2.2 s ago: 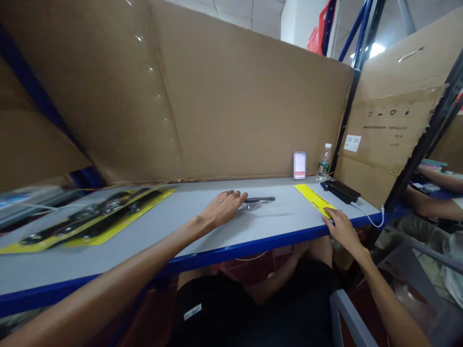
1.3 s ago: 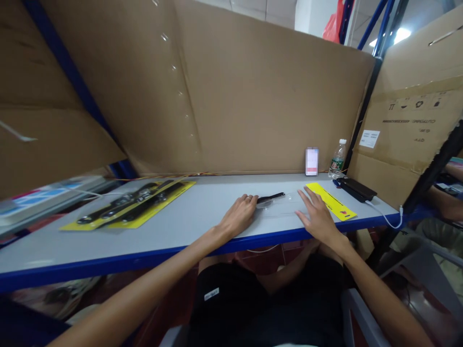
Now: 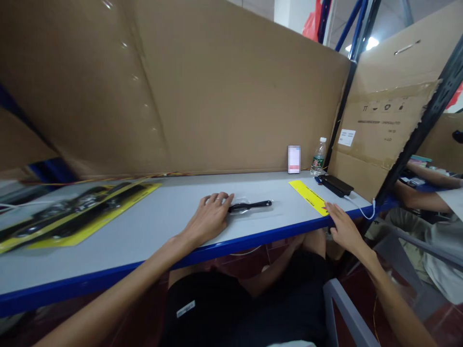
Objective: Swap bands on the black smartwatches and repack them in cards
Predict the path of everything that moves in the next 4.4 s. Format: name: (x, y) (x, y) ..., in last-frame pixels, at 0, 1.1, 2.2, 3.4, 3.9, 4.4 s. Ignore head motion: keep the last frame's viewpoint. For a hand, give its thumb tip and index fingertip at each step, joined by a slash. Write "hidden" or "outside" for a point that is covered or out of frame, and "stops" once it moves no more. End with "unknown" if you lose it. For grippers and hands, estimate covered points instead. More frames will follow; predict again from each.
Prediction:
black two-handled watch-like tool: (240, 207) (241, 209) (228, 209) (233, 206) (224, 205) hidden
yellow and white backing card: (311, 198) (313, 223) (273, 204) (276, 196) (266, 196) (256, 199)
clear plastic blister cover: (242, 204) (243, 205) hidden (230, 207) (226, 207) hidden
left hand: (219, 215)/(234, 197) (222, 212)/(237, 193) (217, 215)/(232, 194) (205, 201)/(202, 200) (209, 185)/(225, 193) (211, 184)/(227, 192)
right hand: (335, 226)/(324, 205) (340, 224)/(343, 230) (296, 200)/(303, 204) (299, 191)/(303, 193) (289, 190)/(294, 190) (281, 194)/(286, 200)

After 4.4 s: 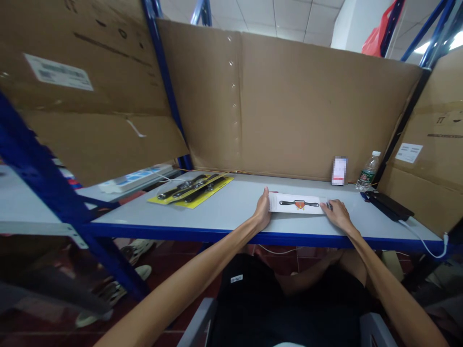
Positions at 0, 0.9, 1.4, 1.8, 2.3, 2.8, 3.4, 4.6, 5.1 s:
black two-handled watch-like tool: hidden hidden (289, 206) (288, 205) (288, 190) stops
yellow and white backing card: (300, 203) (293, 205) (290, 210) (287, 209) (288, 194) (289, 194) (288, 196) (291, 195) (290, 191)
clear plastic blister cover: hidden hidden (289, 206) (288, 205) (288, 190) stops
left hand: (268, 184)/(278, 193) (266, 204)/(266, 203) (258, 216)/(266, 204) (268, 207)/(272, 205) (274, 189)/(276, 190) (274, 191)/(276, 190) (274, 192)/(277, 189) (285, 197)/(284, 192) (285, 196)/(285, 185)
right hand: (322, 204)/(327, 210) (324, 210)/(325, 211) (330, 213)/(322, 206) (305, 210)/(302, 206) (305, 193)/(300, 193) (309, 193)/(303, 190) (305, 192)/(301, 192) (291, 197)/(295, 191) (291, 196)/(295, 186)

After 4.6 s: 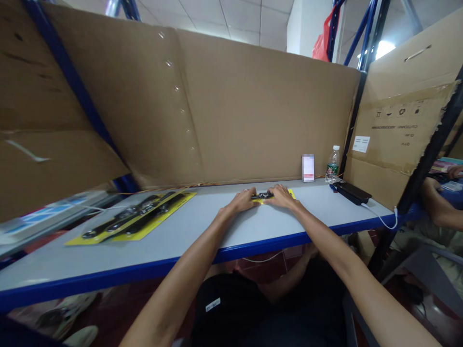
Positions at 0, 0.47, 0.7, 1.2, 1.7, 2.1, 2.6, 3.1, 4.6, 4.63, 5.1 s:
left hand: (258, 203)/(257, 197) (258, 202)/(256, 190) (257, 200)/(256, 190) (254, 194)/(255, 188) (248, 198)/(251, 192) (260, 203)/(265, 192) (268, 204)/(260, 194) (267, 203)/(261, 191) (241, 194)/(241, 194) stops
right hand: (264, 202)/(268, 194) (263, 200)/(266, 189) (262, 200)/(265, 185) (264, 198)/(264, 186) (288, 186)/(289, 188) (286, 187)/(287, 193) (286, 190)/(286, 189) (285, 188)/(284, 188) (293, 188)/(292, 186) stops

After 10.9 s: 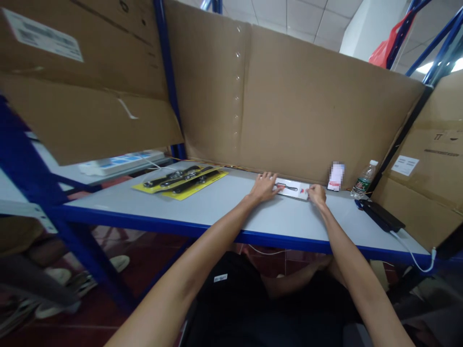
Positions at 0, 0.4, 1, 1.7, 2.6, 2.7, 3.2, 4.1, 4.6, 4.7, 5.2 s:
black two-handled watch-like tool: hidden hidden hidden hidden hidden hidden (258, 185) (272, 187) (281, 188) stops
yellow and white backing card: (287, 188) (280, 188) (286, 189) (291, 189) (286, 188) (289, 189) (317, 187) (319, 195) stops
clear plastic blister cover: hidden hidden hidden hidden hidden hidden (258, 182) (272, 188) (281, 190) stops
left hand: (281, 187)/(279, 176) (290, 202)/(291, 184) (266, 180)/(259, 182) (266, 187)/(263, 188) (257, 186)/(257, 185) (255, 185)/(255, 184) (234, 182)/(233, 181) (248, 183)/(251, 181) (259, 184)/(260, 182) (260, 184)/(261, 181) (261, 188)/(264, 182)
right hand: (306, 191)/(306, 191) (303, 191)/(302, 191) (311, 192)/(310, 191) (315, 192)/(314, 192) (311, 193)/(309, 193) (313, 193)/(310, 194) (340, 193)/(341, 192) (306, 188)/(309, 182) (303, 193)/(305, 186) (303, 192)/(305, 190) (305, 195)/(303, 191)

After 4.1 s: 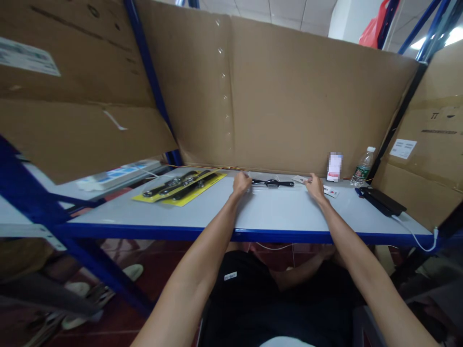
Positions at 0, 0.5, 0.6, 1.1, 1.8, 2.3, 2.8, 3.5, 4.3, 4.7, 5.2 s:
black two-handled watch-like tool: (272, 183) (281, 184) (281, 183) (282, 185) (283, 188) (280, 189) (285, 187) (289, 181) (287, 183) stops
clear plastic blister cover: (272, 184) (281, 185) (281, 185) (282, 183) (276, 173) (252, 180) stops
left hand: (248, 182)/(250, 180) (258, 182)/(259, 180) (259, 181)/(260, 179) (260, 185)/(263, 180) (261, 180)/(259, 178) (275, 186)/(273, 187) (279, 190)/(278, 186) (284, 188)/(281, 187) stops
right hand: (305, 181)/(308, 174) (303, 187)/(305, 179) (303, 185)/(305, 184) (305, 188)/(303, 184) (308, 180)/(310, 172) (286, 192)/(283, 188) (286, 188)/(290, 191) unknown

